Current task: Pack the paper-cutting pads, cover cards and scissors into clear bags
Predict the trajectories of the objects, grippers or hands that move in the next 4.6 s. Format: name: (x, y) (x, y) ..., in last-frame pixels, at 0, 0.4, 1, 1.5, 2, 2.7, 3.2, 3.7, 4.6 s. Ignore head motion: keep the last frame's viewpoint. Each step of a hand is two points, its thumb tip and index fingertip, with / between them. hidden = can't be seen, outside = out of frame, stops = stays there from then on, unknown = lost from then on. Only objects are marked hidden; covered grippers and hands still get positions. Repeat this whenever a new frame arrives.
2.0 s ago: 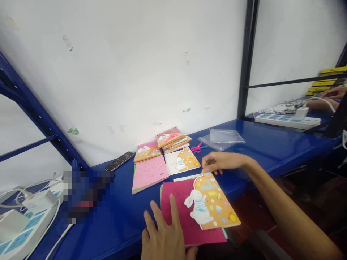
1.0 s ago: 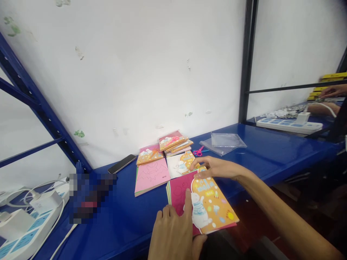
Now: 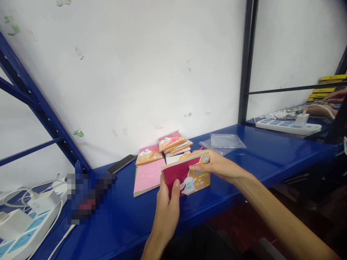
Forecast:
magenta paper-cutting pad: (185, 176) (185, 179) (189, 179) (185, 178) (166, 176) (149, 171) (152, 173) (156, 176) (162, 180)
orange rabbit cover card: (196, 178) (197, 182) (200, 180) (196, 179) (180, 171) (162, 163) (167, 166) (170, 171) (174, 175)
clear plastic bag: (227, 141) (227, 141) (225, 141) (232, 132) (187, 132) (189, 129) (191, 129) (193, 131) (196, 132)
left hand: (176, 178)/(173, 169) (185, 181)/(176, 174) (191, 185)/(184, 178) (188, 182)/(182, 177) (171, 177)/(158, 166) (151, 174)/(145, 164) (155, 176)/(149, 165) (155, 178)/(152, 168) (157, 180)/(155, 171)
right hand: (192, 170)/(183, 159) (192, 177)/(181, 165) (236, 143)/(234, 141) (248, 127)/(245, 122) (216, 143)/(206, 135) (220, 138)/(215, 131) (223, 132)/(222, 117) (224, 131)/(221, 116) (225, 128)/(223, 114)

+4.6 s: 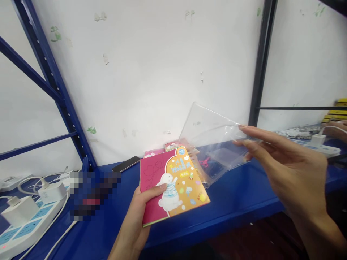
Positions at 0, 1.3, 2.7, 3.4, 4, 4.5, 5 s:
magenta paper-cutting pad: (172, 186) (157, 173) (161, 173) (162, 175) (168, 175) (175, 184) (172, 177)
orange rabbit cover card: (184, 182) (172, 168) (175, 169) (176, 170) (182, 175) (187, 186) (186, 179)
clear plastic bag: (213, 141) (216, 131) (214, 145) (212, 146) (219, 164) (221, 171) (222, 171)
left hand: (169, 185)/(165, 176) (163, 178)/(153, 165) (166, 178)/(155, 164) (165, 178)/(156, 164) (174, 181)/(167, 169) (182, 190)/(175, 179) (178, 184)/(170, 173)
right hand: (245, 140)/(244, 127) (252, 149)/(263, 133) (225, 160)/(216, 154) (224, 155)/(215, 153) (215, 175)/(208, 173) (222, 175)/(214, 174) (222, 174)/(214, 176)

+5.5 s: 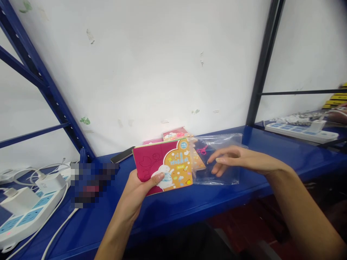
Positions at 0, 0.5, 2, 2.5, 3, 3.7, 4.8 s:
magenta paper-cutting pad: (163, 167) (162, 166) (167, 170) (168, 172) (168, 170) (161, 180) (177, 182)
orange rabbit cover card: (176, 167) (175, 166) (180, 171) (182, 174) (181, 172) (171, 170) (177, 191)
clear plastic bag: (215, 159) (215, 160) (211, 161) (211, 166) (210, 164) (194, 160) (178, 188)
left hand: (167, 171)/(162, 162) (168, 170)/(162, 162) (172, 176)/(164, 160) (175, 178)/(168, 164) (174, 174)/(167, 162) (156, 182)/(158, 171) (159, 163)/(156, 154)
right hand: (217, 161)/(208, 163) (215, 158)/(208, 161) (215, 164)/(206, 165) (214, 166)/(203, 166) (212, 162)/(203, 164) (211, 174)/(201, 137) (182, 162)/(177, 162)

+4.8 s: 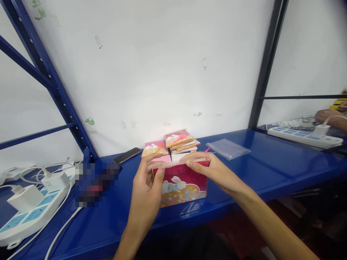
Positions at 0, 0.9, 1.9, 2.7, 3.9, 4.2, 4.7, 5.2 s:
magenta paper-cutting pad: (181, 183) (179, 183) (185, 212) stops
orange rabbit cover card: (181, 192) (180, 191) (185, 226) stops
clear plastic bag: (182, 189) (181, 187) (185, 212) stops
pink scissors: (205, 153) (205, 153) (205, 153) (215, 147) (190, 167) (188, 169) (186, 178) (185, 186)
left hand: (164, 164)/(160, 156) (168, 169)/(163, 156) (170, 184)/(169, 172) (169, 184)/(176, 178) (179, 189)/(178, 179) (179, 188)/(180, 179) (180, 188)/(181, 179) (177, 189)/(178, 176)
right hand: (186, 164)/(181, 163) (193, 161)/(189, 157) (208, 159)/(201, 157) (210, 146)/(209, 145) (189, 156)/(186, 158) (187, 158)/(184, 158) (185, 165)/(181, 164) (183, 170)/(180, 173)

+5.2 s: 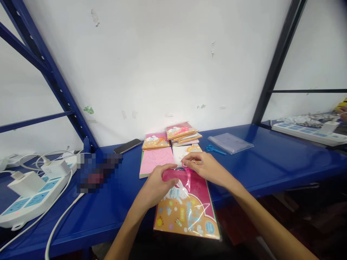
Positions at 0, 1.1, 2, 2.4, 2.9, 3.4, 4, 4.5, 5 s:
magenta paper-cutting pad: (186, 201) (184, 200) (187, 175) (189, 198) (191, 202) (191, 202) (192, 202) stops
orange rabbit cover card: (185, 213) (183, 212) (186, 188) (189, 209) (190, 214) (191, 214) (191, 215) (191, 218) (191, 218)
clear plastic bag: (186, 201) (184, 200) (187, 175) (189, 198) (191, 202) (191, 202) (192, 202) stops
pink scissors: (188, 178) (193, 186) (198, 178) (196, 195) (198, 199) stops
left hand: (178, 180)/(179, 167) (178, 176)/(178, 163) (172, 158)/(151, 139) (169, 176)/(168, 172) (182, 177)/(182, 172) (180, 174)/(184, 178) (179, 175)/(183, 177) (179, 179)/(186, 181) (186, 184)/(192, 185)
right hand: (184, 161)/(181, 165) (197, 165)/(195, 165) (202, 147)/(201, 144) (194, 167)/(194, 169) (202, 172)/(197, 173) (204, 171)/(197, 172) (201, 175)/(196, 176) (201, 173)/(199, 180) (200, 175)/(199, 182)

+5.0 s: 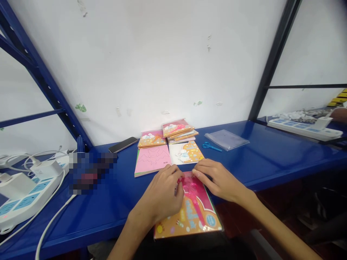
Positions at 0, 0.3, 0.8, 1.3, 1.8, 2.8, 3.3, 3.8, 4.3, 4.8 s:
magenta paper-cutting pad: (187, 203) (186, 203) (187, 203) (186, 202) (192, 188) (174, 126) stops
orange rabbit cover card: (186, 216) (186, 215) (187, 216) (185, 214) (193, 198) (175, 129) stops
clear plastic bag: (187, 203) (186, 203) (187, 203) (186, 202) (192, 188) (174, 126) stops
pink scissors: (194, 199) (193, 199) (195, 200) (194, 199) (202, 185) (178, 124) stops
left hand: (181, 183)/(187, 184) (179, 184)/(184, 185) (173, 183)/(177, 183) (161, 177)/(165, 172) (144, 174)/(151, 169) (145, 175)/(148, 165) (149, 171)/(144, 158) (156, 168)/(163, 159) (161, 168)/(161, 163) (156, 162)/(158, 162)
right hand: (195, 173)/(194, 180) (195, 173)/(194, 180) (195, 177)/(190, 181) (227, 194)/(229, 218) (216, 191)/(208, 194) (203, 124)/(202, 130) (188, 140)/(197, 145) (186, 160)/(183, 149) (187, 153)/(184, 147) (191, 155)/(185, 149)

